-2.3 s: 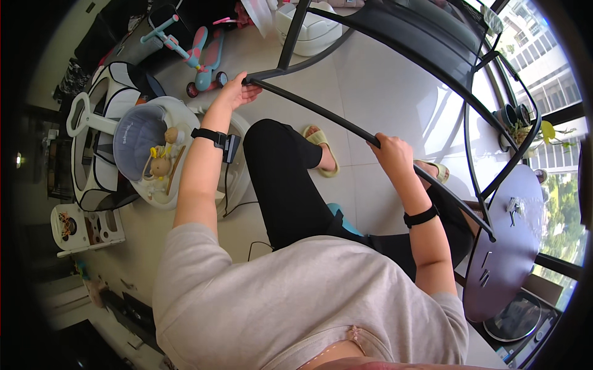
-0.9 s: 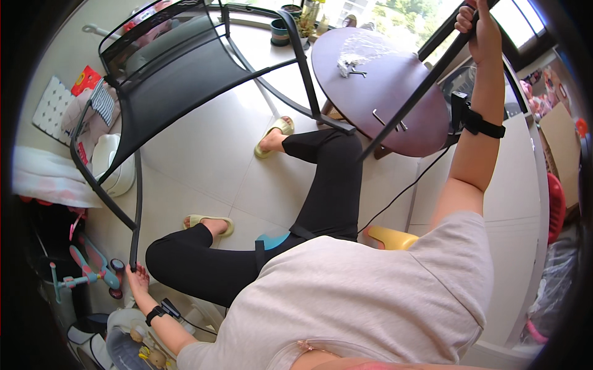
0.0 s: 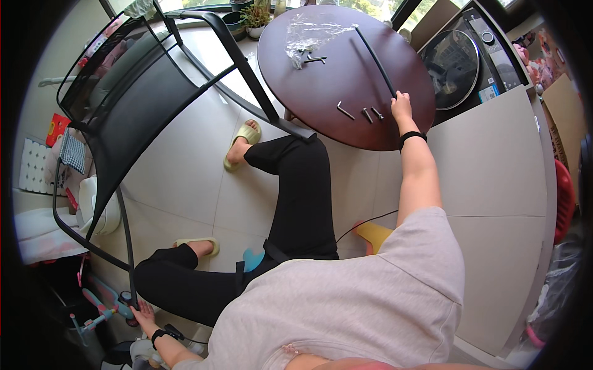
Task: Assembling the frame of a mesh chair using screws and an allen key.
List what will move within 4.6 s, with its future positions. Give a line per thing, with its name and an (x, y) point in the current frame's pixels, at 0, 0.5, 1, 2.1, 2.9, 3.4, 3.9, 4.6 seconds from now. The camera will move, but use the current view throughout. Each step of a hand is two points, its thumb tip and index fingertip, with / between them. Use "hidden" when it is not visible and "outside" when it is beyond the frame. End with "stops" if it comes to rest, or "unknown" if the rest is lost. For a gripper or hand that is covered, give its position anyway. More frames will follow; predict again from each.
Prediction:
black mesh chair frame: (139, 116) (137, 122) (137, 117) (105, 144) (109, 153) (115, 145) (127, 142) (123, 158)
curved black metal crossbar: (398, 100) (389, 92) (388, 93) (393, 118) stops
silver allen key: (344, 111) (344, 111) (344, 111) (344, 111) (344, 111) (344, 111) (344, 111) (316, 113)
left hand: (128, 305)/(137, 301) (128, 313)/(139, 308) (129, 312)/(139, 307) (105, 305)/(111, 298) (90, 231)/(89, 211) (218, 159)/(202, 156) (214, 178)/(211, 179) (213, 193)/(210, 191)
right hand: (392, 97)/(397, 91) (385, 91)/(388, 86) (384, 89)/(391, 80) (285, 144)/(284, 130) (238, 226)/(242, 211) (243, 236)/(243, 219) (340, 152)/(343, 145) (316, 120)/(312, 117)

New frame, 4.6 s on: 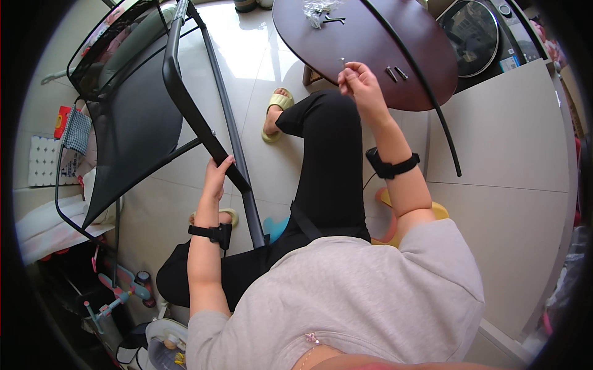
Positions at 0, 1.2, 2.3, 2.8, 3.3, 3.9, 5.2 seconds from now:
black mesh chair frame: (134, 125) (138, 125) (135, 135) (136, 135) (137, 138) (141, 132) (122, 134)
silver allen key: (345, 67) (233, 128) (230, 133) (232, 132) (222, 125) (229, 122) (225, 125)
left hand: (232, 156)/(229, 155) (218, 150)/(233, 149) (221, 151)/(236, 148) (222, 151)/(235, 146) (221, 150)/(237, 150) (221, 150)/(235, 150) (212, 142)/(227, 140)
right hand: (345, 74)/(340, 71) (234, 128)/(233, 136) (233, 129)/(230, 136) (227, 140)/(228, 128) (216, 120)/(230, 119) (217, 101)/(226, 117) (228, 135)/(228, 141)

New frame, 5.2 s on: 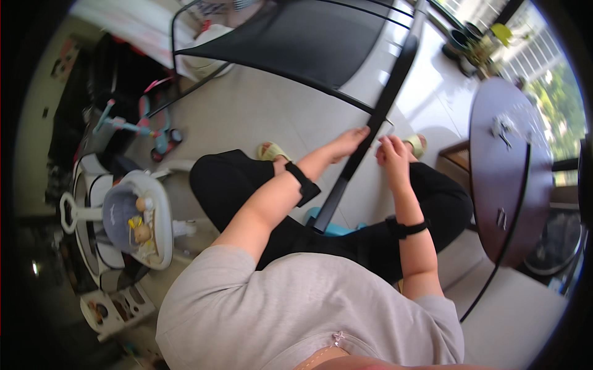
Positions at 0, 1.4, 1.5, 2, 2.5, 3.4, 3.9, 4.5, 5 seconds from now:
black mesh chair frame: (310, 39) (297, 44) (291, 45) (292, 41) (307, 40) (314, 56) (319, 54) (314, 57) (314, 56)
silver allen key: (391, 129) (409, 130) (406, 128) (411, 129) (423, 123) (399, 141) (403, 134) (399, 139) (400, 140)
left hand: (368, 127)/(374, 137) (379, 133)/(380, 142) (376, 134)/(377, 143) (384, 127)/(384, 136) (386, 130)/(387, 141) (376, 136)/(377, 140) (373, 135)/(378, 144) stops
right hand: (385, 138)/(379, 141) (416, 131)/(408, 131) (412, 134)/(406, 132) (396, 126)/(398, 119) (412, 121)/(418, 115) (392, 156)/(392, 152) (406, 132)/(405, 127) (398, 148)/(404, 136) (411, 144)/(412, 134)

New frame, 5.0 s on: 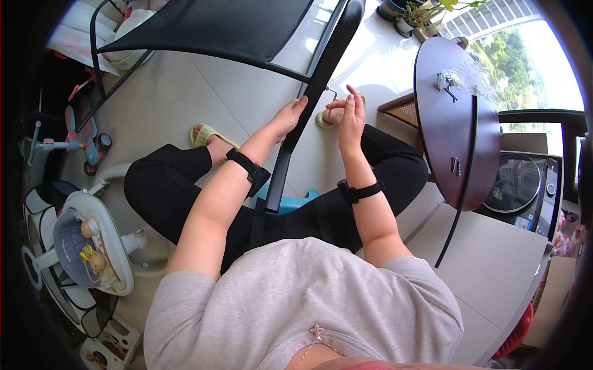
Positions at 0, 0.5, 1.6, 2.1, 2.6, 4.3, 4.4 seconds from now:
right hand: (348, 98)/(347, 88) (342, 99)/(321, 103) (348, 92)/(330, 91) (339, 99)/(335, 91) (330, 104)/(330, 100) (340, 111)/(326, 106) (340, 112)/(324, 108)

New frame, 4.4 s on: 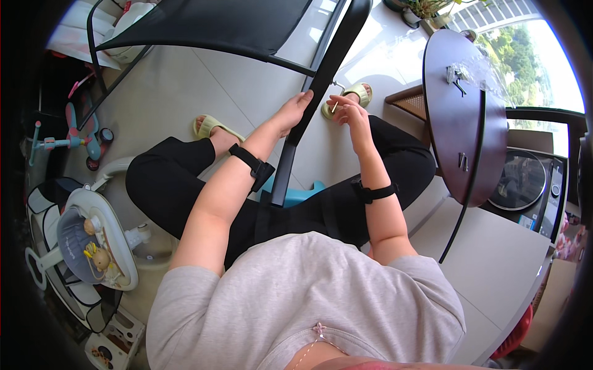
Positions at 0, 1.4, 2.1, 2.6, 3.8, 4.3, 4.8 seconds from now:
black mesh chair frame: (235, 17) (231, 17) (241, 12) (242, 9) (258, 3) (255, 1) (230, 10)
silver allen key: (340, 95) (415, 87) (442, 102) (453, 132) stops
dark metal screw: (335, 83) (331, 82) (331, 82) (331, 80) (467, 167) stops
right hand: (348, 104)/(332, 100) (415, 92)/(410, 89) (439, 97)/(441, 99) (334, 77)/(330, 88) (467, 168)/(469, 167) (467, 163)/(469, 163) (310, 101)/(337, 82)

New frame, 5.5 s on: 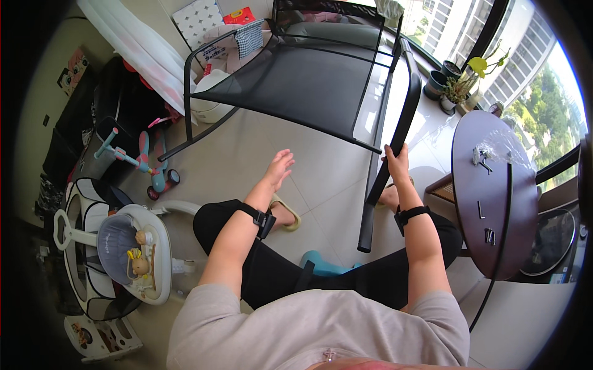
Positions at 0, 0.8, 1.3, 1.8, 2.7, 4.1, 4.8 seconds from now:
black mesh chair frame: (310, 81) (297, 84) (291, 86) (301, 79) (313, 105) (319, 108) (312, 113)
silver allen key: (480, 210) (480, 210) hidden hidden hidden (477, 212) (314, 198)
left hand: (291, 155)/(289, 151) (170, 172)/(152, 181) (164, 158)/(164, 161) (176, 167)/(177, 167) (180, 229)/(181, 227) (183, 238)/(186, 237) (198, 249)/(197, 243)
right hand: (386, 145)/(393, 145) (417, 152)/(424, 153) (427, 151)/(432, 153) (420, 131)/(426, 136) (446, 142)/(452, 144) (476, 215)/(479, 215) (334, 198)/(328, 199)

